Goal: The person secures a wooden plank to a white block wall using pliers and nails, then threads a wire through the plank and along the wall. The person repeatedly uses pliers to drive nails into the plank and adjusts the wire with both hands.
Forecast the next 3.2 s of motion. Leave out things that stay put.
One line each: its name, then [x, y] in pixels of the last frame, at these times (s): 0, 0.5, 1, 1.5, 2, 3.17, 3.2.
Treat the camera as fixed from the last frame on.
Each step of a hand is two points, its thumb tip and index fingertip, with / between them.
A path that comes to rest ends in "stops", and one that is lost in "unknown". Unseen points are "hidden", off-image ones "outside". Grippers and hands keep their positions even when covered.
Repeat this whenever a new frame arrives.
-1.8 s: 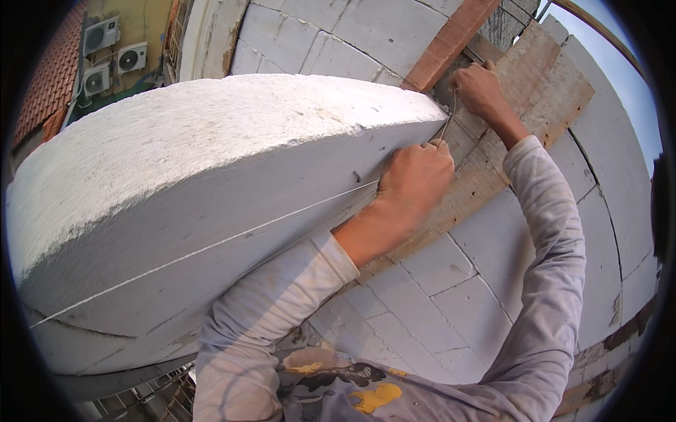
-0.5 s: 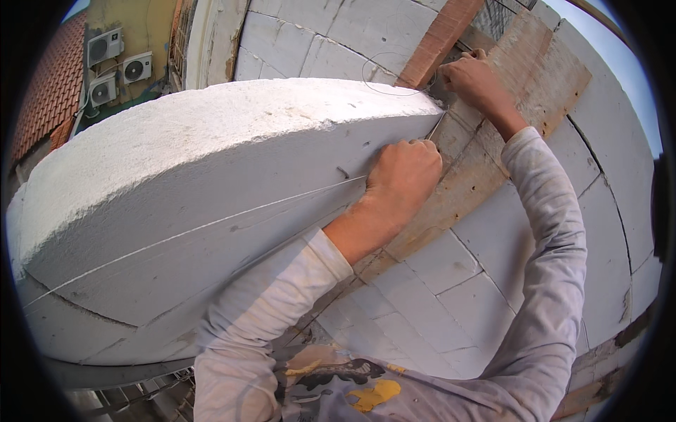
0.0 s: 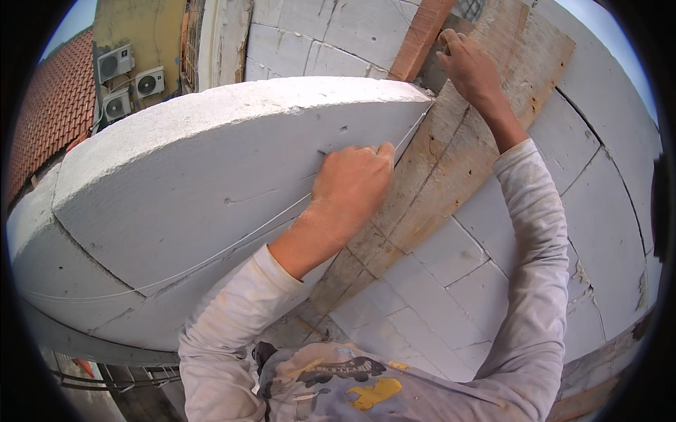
white string line: [259, 229] [262, 269] [256, 273] [322, 343] [299, 418] [303, 326] [309, 330]
thin straight metal rod: hidden hidden hidden hidden hidden [478, 183] [493, 189]
left hand: [374, 167]/[373, 164] [336, 233]/[342, 228] [347, 251]/[350, 245] [360, 289]/[374, 267] [329, 338]/[330, 333] [265, 313]/[276, 302] [266, 313]/[276, 302]
right hand: [441, 52]/[446, 45] [415, 140]/[415, 128] [441, 145]/[449, 149] [383, 331]/[399, 322] [336, 402]/[318, 389] [413, 265]/[401, 266] [426, 269]/[413, 271]

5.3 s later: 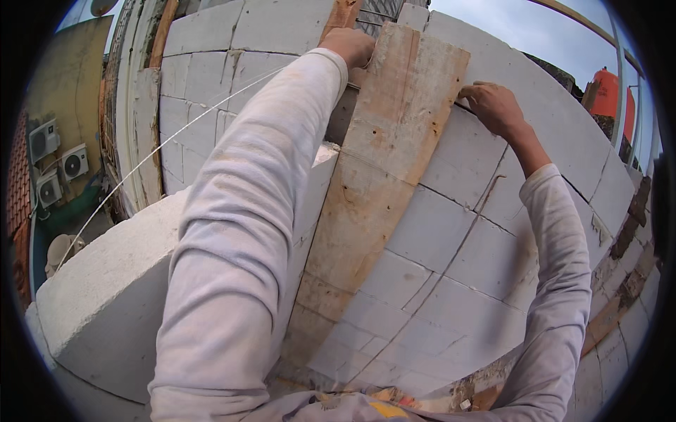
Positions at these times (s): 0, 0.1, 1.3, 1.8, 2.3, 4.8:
white string line: [164, 143] [167, 152] [184, 139] [188, 140] [190, 140] [140, 126]
thin straight metal rod: [463, 107] [460, 106] [469, 107] [468, 106] [478, 105] hidden
left hand: [359, 54]/[361, 50] [356, 59]/[358, 55] [363, 64]/[363, 67] [360, 69]/[361, 67] [363, 72]/[361, 67] [399, 197]/[403, 163]
right hand: [475, 86]/[467, 83] [474, 97]/[466, 94] [493, 113]/[486, 109] [493, 119]/[485, 115] [510, 125]/[505, 122] unknown

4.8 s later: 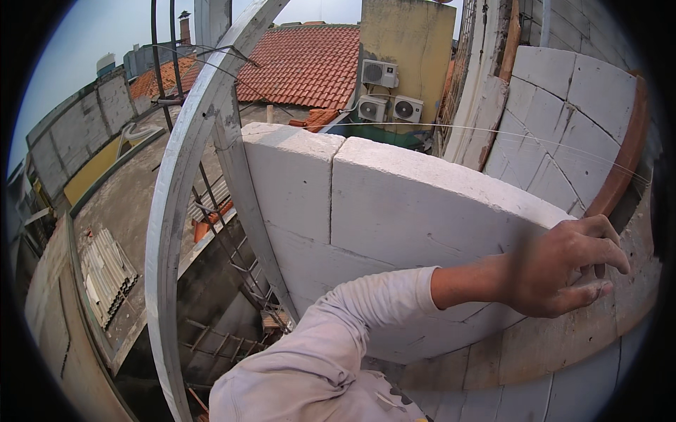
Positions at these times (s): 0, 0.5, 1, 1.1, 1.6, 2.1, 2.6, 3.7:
left hand: [596, 295]/[616, 270] [242, 171]/[235, 158] [232, 151]/[225, 137] [223, 148]/[215, 135] [246, 160]/[231, 143] [233, 160]/[222, 141] [221, 174]/[205, 154] [234, 158]/[219, 142]

